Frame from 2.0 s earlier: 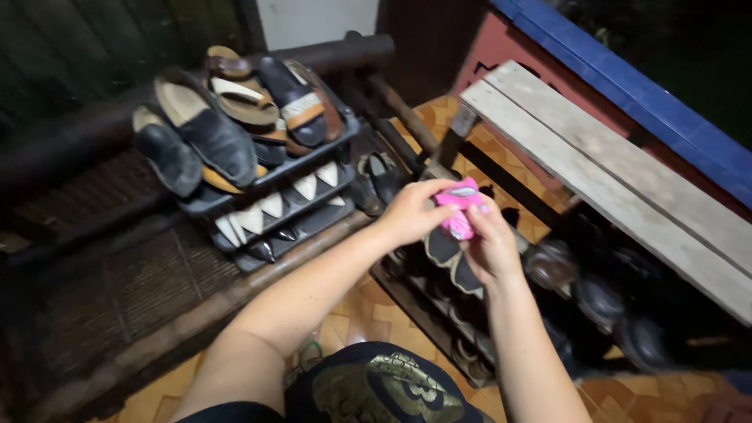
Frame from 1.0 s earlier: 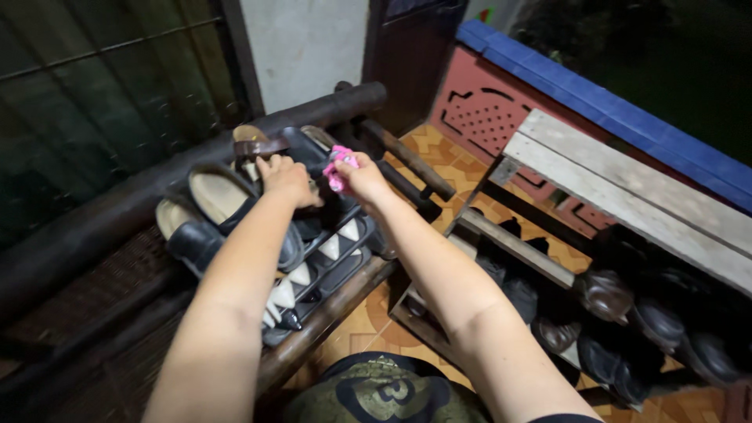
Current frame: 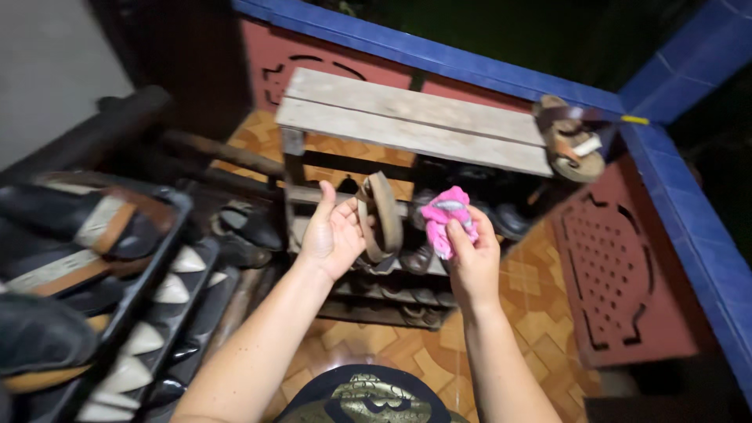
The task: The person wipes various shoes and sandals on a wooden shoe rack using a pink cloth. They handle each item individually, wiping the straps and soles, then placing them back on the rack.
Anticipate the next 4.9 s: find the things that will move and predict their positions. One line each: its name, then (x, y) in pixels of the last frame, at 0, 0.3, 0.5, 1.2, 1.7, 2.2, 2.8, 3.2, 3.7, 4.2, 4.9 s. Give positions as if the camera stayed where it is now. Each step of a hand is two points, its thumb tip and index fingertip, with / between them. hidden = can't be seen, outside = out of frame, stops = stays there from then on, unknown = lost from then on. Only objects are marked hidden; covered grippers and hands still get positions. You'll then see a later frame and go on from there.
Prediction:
pink cloth: (448, 219) (514, 257) (524, 258) (508, 220) (503, 220) (506, 226) (511, 228) (497, 241) (495, 227) (497, 243) (487, 251)
cork sandal with brown and white straps: (378, 219) (448, 218) (474, 221) (434, 226) (425, 228) (435, 231) (479, 225) (482, 216) (483, 216) (463, 212) (450, 224)
left hand: (323, 184)/(363, 198) (388, 197)/(443, 196) (432, 210)/(488, 206) (496, 268)/(492, 227) (495, 284)/(489, 234) (459, 234)/(485, 225) (430, 199)/(493, 216) (434, 195)/(495, 206) (437, 202)/(498, 213) (457, 218)/(469, 205) (488, 249)/(480, 209)
right hand: (454, 224)/(457, 206) (509, 272)/(521, 256) (515, 272)/(526, 254) (506, 245)/(506, 221) (505, 245)/(503, 222) (507, 249)/(506, 227) (509, 245)/(508, 224) (499, 251)/(507, 218) (499, 238)/(502, 212) (494, 242)/(500, 220) (503, 240)/(492, 230)

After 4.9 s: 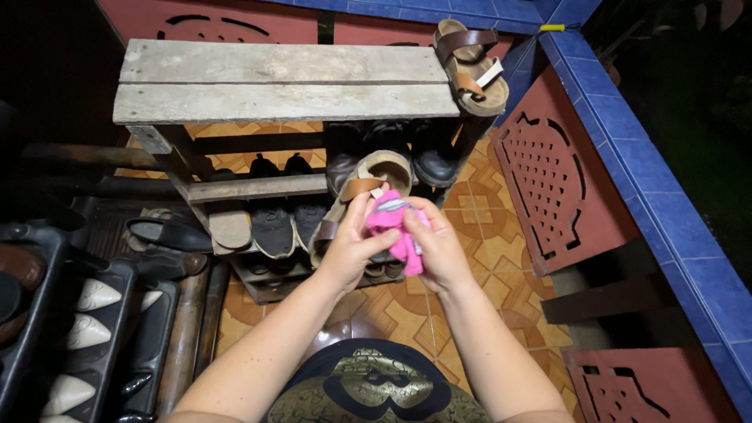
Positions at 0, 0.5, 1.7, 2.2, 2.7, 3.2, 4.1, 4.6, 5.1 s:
pink cloth: (396, 229) (409, 215) (397, 221) (400, 224) (395, 243) (413, 236) (378, 255) (400, 266) (390, 322)
cork sandal with brown and white straps: (358, 202) (367, 192) (352, 189) (351, 189) (374, 217) (392, 216) (341, 240) (282, 317) (236, 377)
left hand: (394, 229)/(381, 182) (370, 210)/(367, 182) (284, 189)/(339, 171) (280, 188)/(341, 171) (349, 207)/(369, 212) (314, 214)/(354, 228) (333, 211)/(382, 213) (314, 242)/(335, 246) (297, 333)/(303, 340)
right hand: (410, 212)/(398, 203) (408, 213)/(410, 192) (398, 230)/(395, 211) (397, 232)/(397, 208) (393, 233)/(394, 228) (416, 224)/(414, 222) (374, 243)/(372, 233) (395, 253)/(394, 250) (383, 312)/(383, 311)

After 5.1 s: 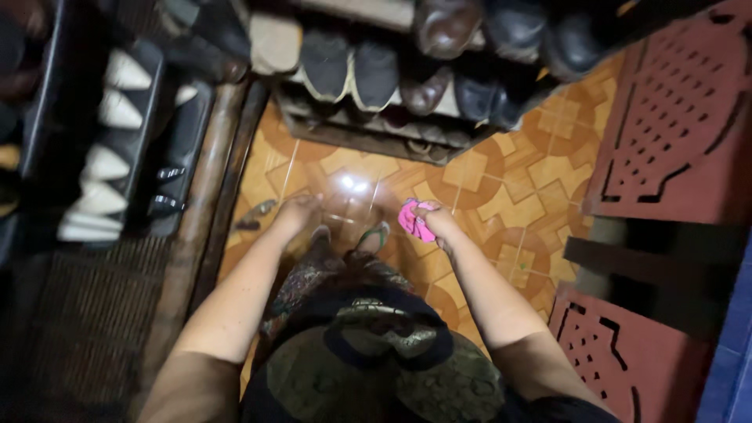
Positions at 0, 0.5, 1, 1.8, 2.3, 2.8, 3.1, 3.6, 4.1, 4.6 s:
pink cloth: (416, 220) (335, 253) (300, 230) (318, 222) (338, 263) (386, 258) (438, 185) (497, 22) (548, 19) (557, 29)
cork sandal with brown and white straps: (255, 216) (255, 216) (255, 216) (281, 220) (305, 231) (344, 226) (395, 139) (467, 14) (497, 0) outside
left hand: (320, 197)/(323, 205) (298, 251)/(295, 254) (271, 218)/(259, 216) (283, 206)/(286, 211) (300, 221)/(313, 228) (315, 206)/(354, 207) (336, 95)/(404, 105) outside/(496, 16) outside outside
right hand: (413, 208)/(412, 206) (328, 244)/(329, 239) (295, 225)/(301, 220) (313, 216)/(317, 211) (337, 256)/(338, 249) (387, 256)/(391, 244) (437, 185)/(443, 165) (487, 37)/outside (536, 32)/outside (538, 41)/(565, 1)

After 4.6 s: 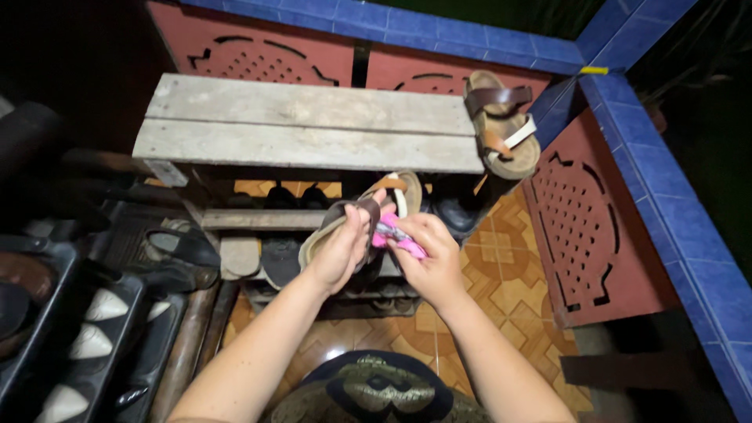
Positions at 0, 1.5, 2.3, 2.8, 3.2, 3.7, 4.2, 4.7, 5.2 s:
pink cloth: (397, 236) (404, 257) (408, 228) (398, 243) (384, 256) (381, 271) (386, 272) (410, 262) (443, 263)
cork sandal with brown and white straps: (362, 220) (361, 237) (338, 242) (337, 243) (344, 243) (344, 244) (368, 235) (368, 248) (367, 194)
left hand: (350, 204)/(384, 193) (312, 221)/(374, 227) (393, 269)/(395, 228) (406, 296)/(396, 250) (396, 307)/(397, 276) (386, 302)/(390, 243) (320, 216)/(373, 211) (344, 220)/(386, 224) (422, 226)/(417, 224)
right hand: (391, 243)/(394, 222) (403, 247)/(398, 232) (406, 236)/(412, 219) (405, 255)/(394, 235) (390, 271)/(376, 249) (386, 282)/(374, 263) (390, 279)/(381, 261) (415, 269)/(406, 246) (436, 260)/(440, 222)

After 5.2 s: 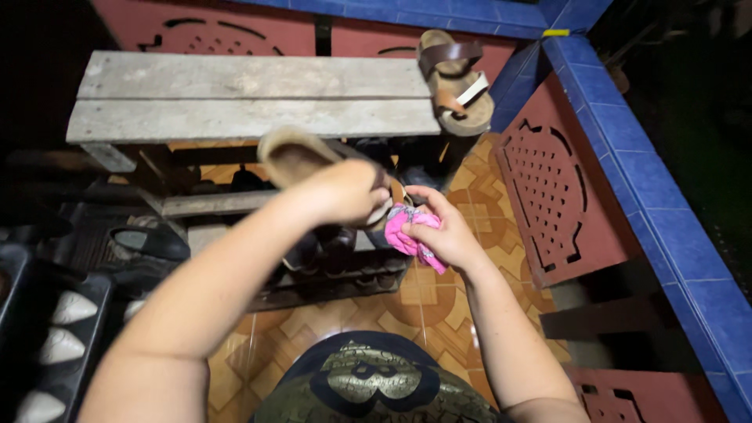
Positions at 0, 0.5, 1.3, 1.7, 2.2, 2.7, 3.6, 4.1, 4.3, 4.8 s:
pink cloth: (412, 233) (414, 185) (464, 141) (447, 148) (450, 156) (448, 173) (160, 304) (5, 358) (16, 323) (55, 291)
cork sandal with brown and white straps: (329, 173) (380, 95) (392, 87) (394, 86) (390, 86) (405, 81) stops
left hand: (385, 198)/(381, 197) (409, 81)/(399, 60) (423, 110)/(419, 75) (411, 150)/(416, 134) (407, 148)/(412, 137) (419, 178)/(415, 139) (161, 314)/(113, 285) outside outside outside
right hand: (405, 231)/(405, 194) (410, 181)/(419, 140) (463, 145)/(468, 116) (451, 153)/(450, 137) (456, 162)/(451, 142) (450, 181)/(449, 156) (164, 292)/(153, 272) (2, 338)/outside (7, 312)/outside (56, 259)/(52, 279)

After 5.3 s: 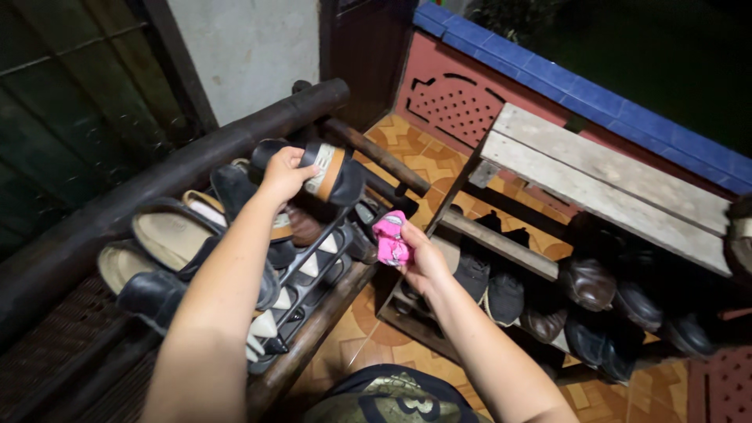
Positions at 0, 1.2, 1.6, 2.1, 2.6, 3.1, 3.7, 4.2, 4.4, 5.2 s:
pink cloth: (391, 239) (605, 338) (681, 373) (707, 397) (698, 401) (689, 388) (685, 384) (702, 390) stops
black slide with grey and orange strap: (311, 172) (516, 323) (560, 357) (588, 386) (600, 379) (593, 367) (581, 363) (603, 371) stops
left hand: (316, 169)/(311, 156) (557, 352)/(564, 340) (597, 385)/(590, 363) (625, 413)/(612, 387) (628, 396)/(630, 377) (610, 380)/(621, 373) (624, 387)/(605, 388) (643, 397)/(622, 399) (649, 400)/(629, 400) (646, 401)/(630, 403)
right hand: (405, 226)/(395, 217) (590, 357)/(598, 338) (666, 390)/(677, 374) (697, 412)/(698, 395) (680, 418)/(695, 403) (674, 410)/(686, 394) (662, 400)/(673, 379) (678, 399)/(689, 396) (685, 397)/(693, 393) (686, 405)/(693, 395)

